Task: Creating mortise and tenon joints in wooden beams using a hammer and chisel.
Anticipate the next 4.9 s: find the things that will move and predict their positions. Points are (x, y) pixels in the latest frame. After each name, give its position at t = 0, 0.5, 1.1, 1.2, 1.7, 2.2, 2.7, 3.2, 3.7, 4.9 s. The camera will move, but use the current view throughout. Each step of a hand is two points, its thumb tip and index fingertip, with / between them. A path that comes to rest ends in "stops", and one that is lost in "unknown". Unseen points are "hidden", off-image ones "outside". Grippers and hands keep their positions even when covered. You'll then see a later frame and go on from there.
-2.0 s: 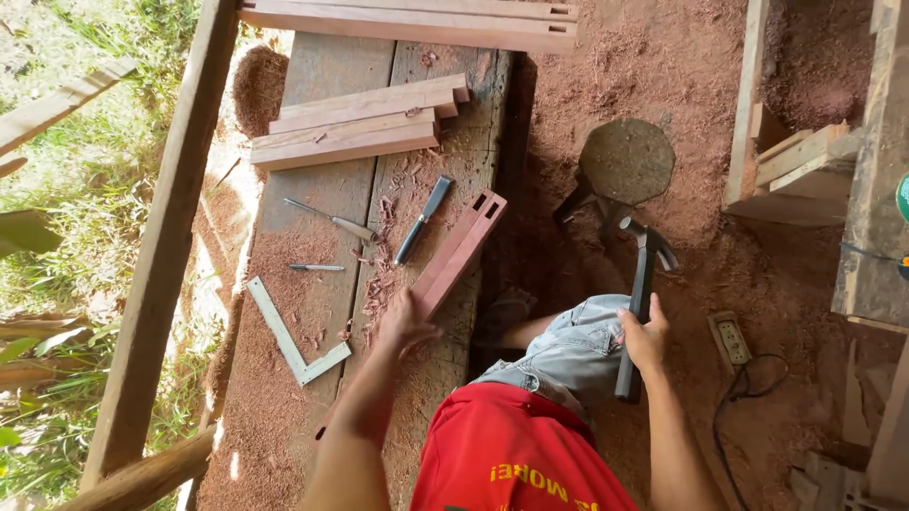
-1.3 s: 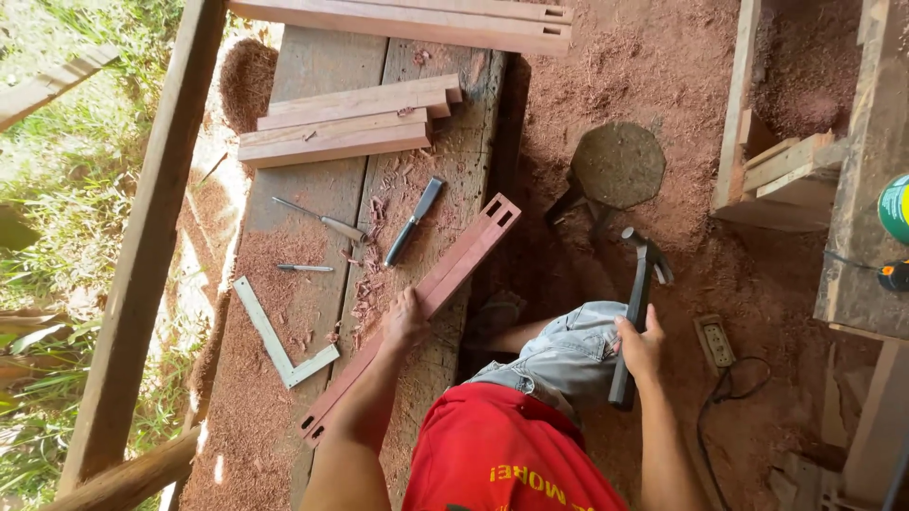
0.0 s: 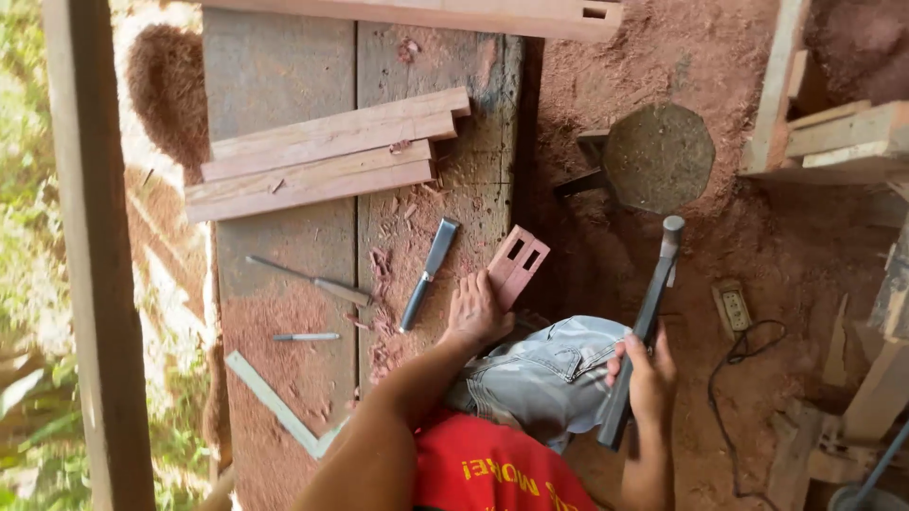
claw hammer with black handle: (648, 315) (626, 333) (650, 384) (651, 399) (667, 421) outside outside outside outside outside
pair of short mortised wooden beams: (500, 284) (476, 320) (481, 328) stops
narrow chisel with wooden handle: (313, 280) (313, 280) (299, 298) (306, 296) (492, 367) (561, 365) (542, 353) (540, 348) (535, 336) (528, 340)
left hand: (509, 314)/(483, 269) (474, 329)/(458, 289) (323, 314)/(338, 293) (326, 308)/(336, 292) (506, 412)/(537, 405) (558, 434)/(586, 424) (559, 424)/(570, 405) (569, 414)/(569, 394) (574, 395)/(568, 380) (557, 391)/(555, 374)
right hand: (630, 334)/(636, 314) (601, 348)/(614, 338) (619, 398)/(640, 387) (617, 408)/(640, 395) (634, 434)/(646, 425) outside outside outside outside outside

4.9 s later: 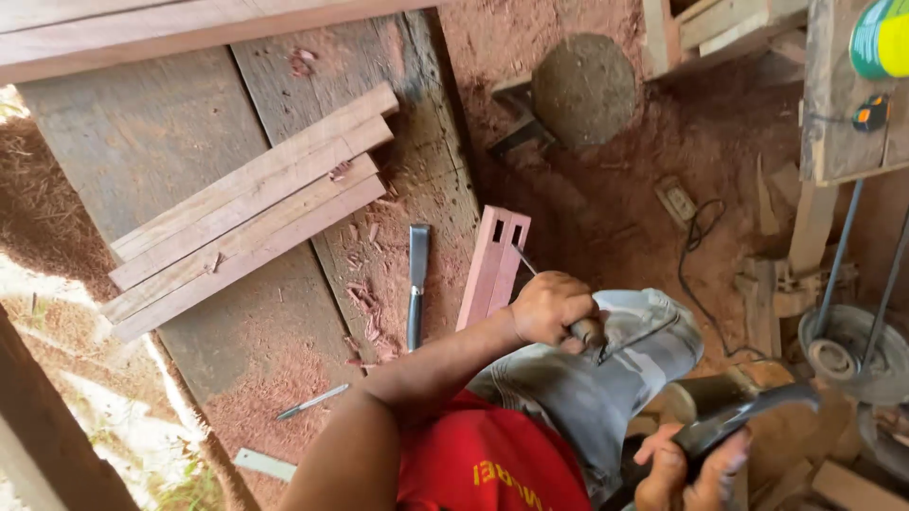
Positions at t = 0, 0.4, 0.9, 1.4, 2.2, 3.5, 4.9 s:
claw hammer with black handle: (710, 429) (685, 445) (675, 427) (630, 397) (537, 335) (625, 386) (644, 395)
narrow chisel with wooden handle: (554, 295) (539, 331) (536, 307) (512, 297) (494, 261) (480, 205) (500, 238)
left hand: (586, 327)/(580, 312) (588, 383)/(576, 371) (581, 345)/(570, 339) (548, 323)/(536, 319) (532, 251)/(521, 251) (520, 191)/(503, 202) (557, 228)/(530, 206)
right hand: (672, 447)/(739, 425) (655, 470)/(714, 446) (646, 456)/(702, 428) unknown

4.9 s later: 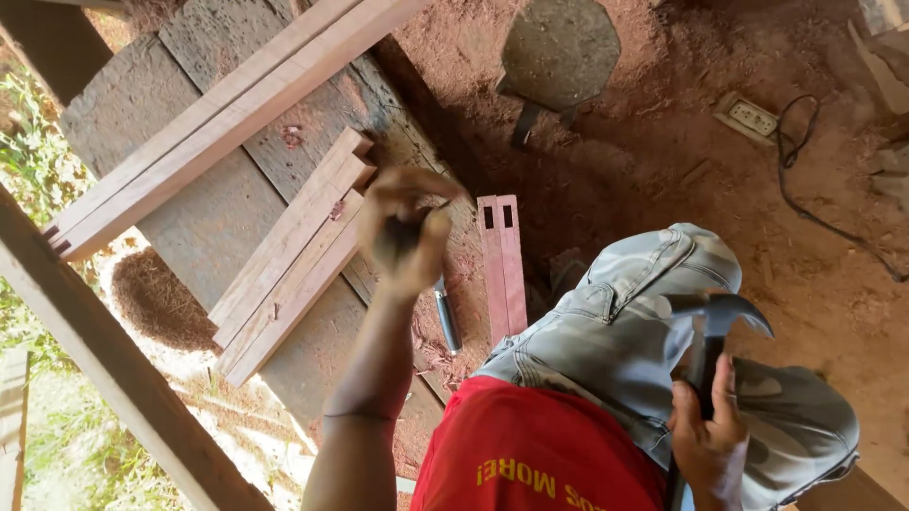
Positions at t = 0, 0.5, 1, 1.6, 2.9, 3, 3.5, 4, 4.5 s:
claw hammer with black handle: (706, 355) (686, 345) (648, 236) (538, 279) (637, 306) (634, 300) (532, 275) (642, 311) (658, 317)
narrow chisel with wooden handle: (401, 234) (458, 220) (509, 209) hidden (491, 226) (492, 230) (486, 207) (480, 182) (488, 204)
left hand: (445, 211)/(425, 199) (493, 218)/(470, 221) (541, 224)/(514, 214) (526, 244)/(524, 229) (520, 222)/(493, 226) (522, 229)/(497, 232) (514, 227)/(503, 228) (501, 161)/(483, 177) (524, 202)/(498, 205)
right hand: (677, 385)/(718, 353) (661, 381)/(699, 342) (631, 305)/(666, 248) (551, 325)/(554, 266) (622, 349)/(653, 303) (621, 348)/(653, 300) (545, 324)/(546, 269) (629, 351)/(658, 307) (643, 361)/(672, 314)

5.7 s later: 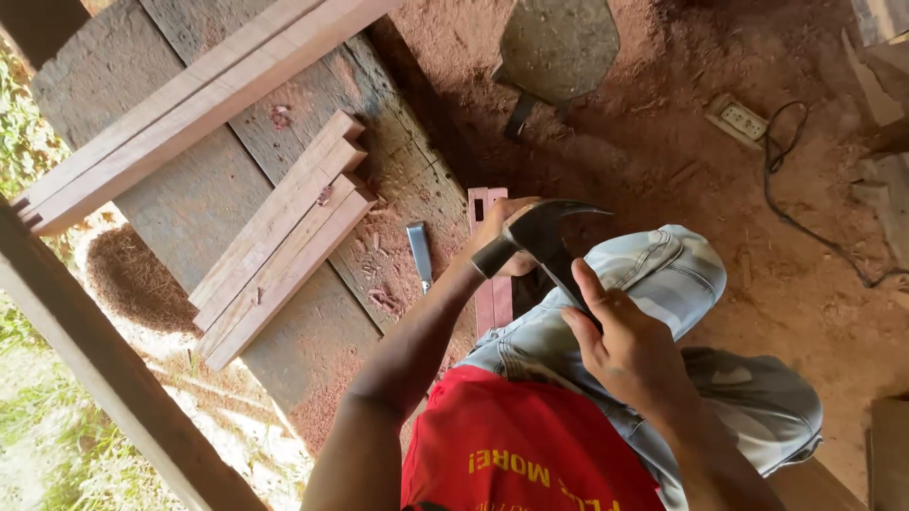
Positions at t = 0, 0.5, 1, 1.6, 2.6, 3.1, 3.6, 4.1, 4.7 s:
claw hammer with black handle: (561, 270) (588, 293) (633, 294) (665, 331) (656, 242) (733, 298) (704, 267) (667, 227) (651, 199)
narrow chisel with wooden handle: hidden (522, 230) (492, 151) (433, 215) (569, 201) (481, 466) (367, 501) outside outside
wide chisel with black handle: (423, 270) (423, 270) (423, 270) (423, 270) (423, 270) (423, 270) (423, 270) (373, 378) (404, 420)
left hand: (553, 236)/(545, 221) (543, 249)/(528, 224) (519, 144)/(496, 160) (483, 197)/(464, 208) (461, 167)/(452, 193) (407, 311)/(355, 287) (376, 363)/(370, 349) (403, 354)/(370, 360) (428, 400)/(412, 401)
right hand: (570, 313)/(583, 260) (585, 333)/(605, 288) (618, 337)/(646, 295) (645, 369)/(680, 327) (675, 300)/(676, 250) (727, 299)/(740, 277) unknown

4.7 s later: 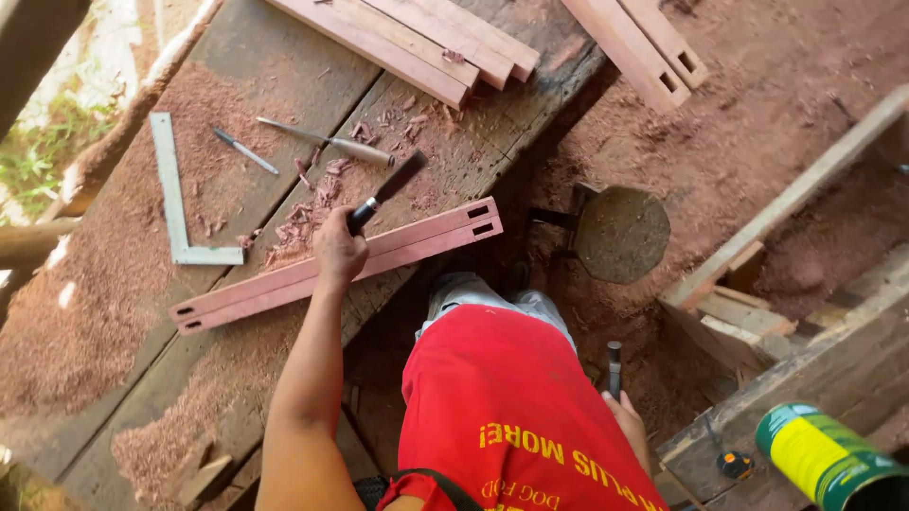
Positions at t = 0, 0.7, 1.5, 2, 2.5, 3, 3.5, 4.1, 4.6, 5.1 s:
claw hammer with black handle: (614, 383) (600, 335) (525, 226) (506, 215) (512, 231) (481, 159) stops
pair of short mortised wooden beams: (341, 265) (341, 265) (409, 314) (401, 330) (284, 414) (375, 425) (342, 324) (331, 284) (335, 271) (350, 273)
wide chisel with black handle: (375, 202) (337, 257) (366, 176) stops
left hand: (360, 229)/(356, 212) (377, 253)/(346, 252) (438, 312)/(436, 288) (426, 332)/(426, 306) (326, 390)/(291, 395) (327, 398)/(340, 389) (327, 302)/(318, 351) (368, 290)/(366, 255) (364, 279)/(361, 243) (375, 271)/(365, 241)
right hand: (608, 390)/(609, 388) (591, 375)/(607, 367) (522, 257)/(529, 251) (524, 259)/(530, 239) (546, 301)/(563, 273) (534, 328)/(514, 312) (496, 273)/(490, 267) (480, 248)/(492, 231) (515, 291)/(524, 280) (545, 430)/(542, 427)

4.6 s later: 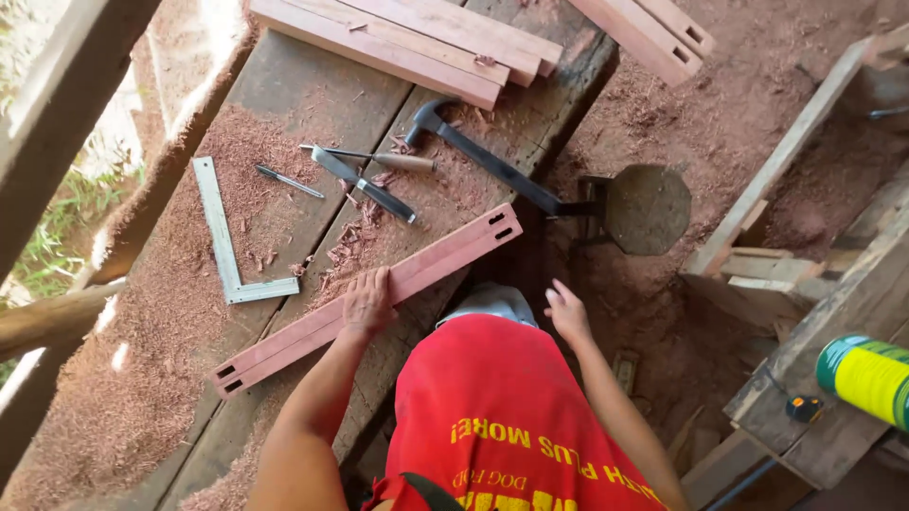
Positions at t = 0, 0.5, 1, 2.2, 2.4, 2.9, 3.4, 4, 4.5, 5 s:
claw hammer with black handle: (486, 159) (486, 159) (486, 159) (486, 159) (535, 169) (523, 176) (506, 196) (570, 214) (683, 323) (669, 335)
pair of short mortised wooden beams: (369, 298) (376, 290) (397, 283) (465, 278) (471, 269) (489, 259) (492, 277) (502, 268) (499, 254) (499, 256)
left hand: (392, 304)/(386, 265) (404, 293)/(389, 263) (457, 280)/(442, 221) (508, 264)/(490, 221) (506, 266)/(490, 217) (509, 270)/(495, 223) (506, 284)/(502, 230) (506, 296)/(505, 243) (496, 282)/(495, 226) (524, 260)/(523, 203)
right hand: (548, 292)/(553, 279) (599, 433)/(594, 431) (580, 437)/(568, 437) (682, 310)/(692, 295) (598, 209)/(618, 187) (562, 216)/(575, 193) (534, 237)/(550, 224) (540, 285)/(556, 281) (635, 318)/(626, 319) (654, 344)/(641, 337)

